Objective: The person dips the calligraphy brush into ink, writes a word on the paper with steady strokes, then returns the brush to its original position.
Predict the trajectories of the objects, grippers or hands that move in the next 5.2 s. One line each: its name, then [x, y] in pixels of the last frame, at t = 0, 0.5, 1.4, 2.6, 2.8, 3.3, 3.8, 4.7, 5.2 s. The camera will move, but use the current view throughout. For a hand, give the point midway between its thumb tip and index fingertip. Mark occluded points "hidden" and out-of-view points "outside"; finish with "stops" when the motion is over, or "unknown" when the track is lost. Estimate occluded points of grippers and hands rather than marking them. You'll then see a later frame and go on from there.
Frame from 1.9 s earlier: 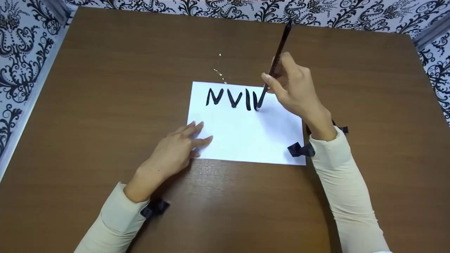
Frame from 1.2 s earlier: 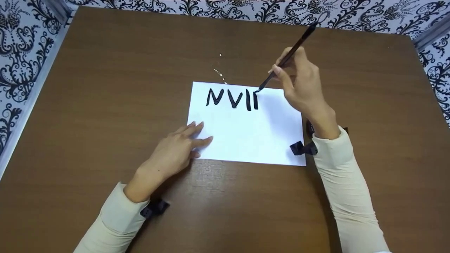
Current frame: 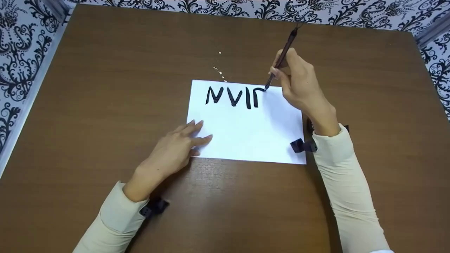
dark calligraphy brush: [281, 59] [279, 61] [271, 66] [270, 65] [288, 59] [320, 67] [311, 69] [307, 70] [307, 70]
right hand: [276, 66] [274, 70] [267, 76] [264, 76] [280, 67] [308, 70] [300, 72] [297, 74] [297, 75]

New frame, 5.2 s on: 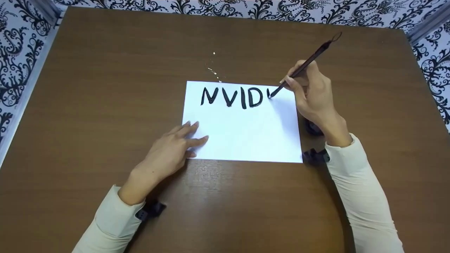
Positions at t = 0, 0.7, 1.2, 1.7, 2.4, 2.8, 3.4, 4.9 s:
dark calligraphy brush: [300, 69] [300, 70] [298, 73] [326, 60] [313, 66] [307, 70] [304, 73] [325, 60]
right hand: [291, 74] [291, 77] [289, 82] [314, 65] [305, 71] [298, 76] [296, 80] [315, 67]

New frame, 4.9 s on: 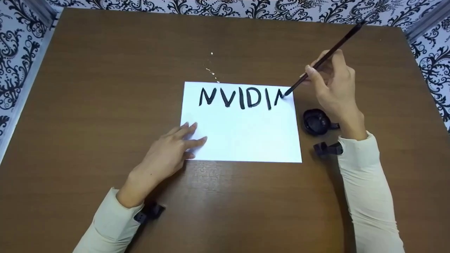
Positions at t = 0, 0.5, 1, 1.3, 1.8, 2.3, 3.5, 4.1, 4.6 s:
dark calligraphy brush: [323, 59] [322, 60] [329, 56] [320, 61] [319, 61] [319, 61] [392, 54] [364, 94] [336, 109]
right hand: [313, 66] [313, 68] [316, 64] [310, 68] [309, 68] [309, 68] [405, 42] [372, 78] [337, 97]

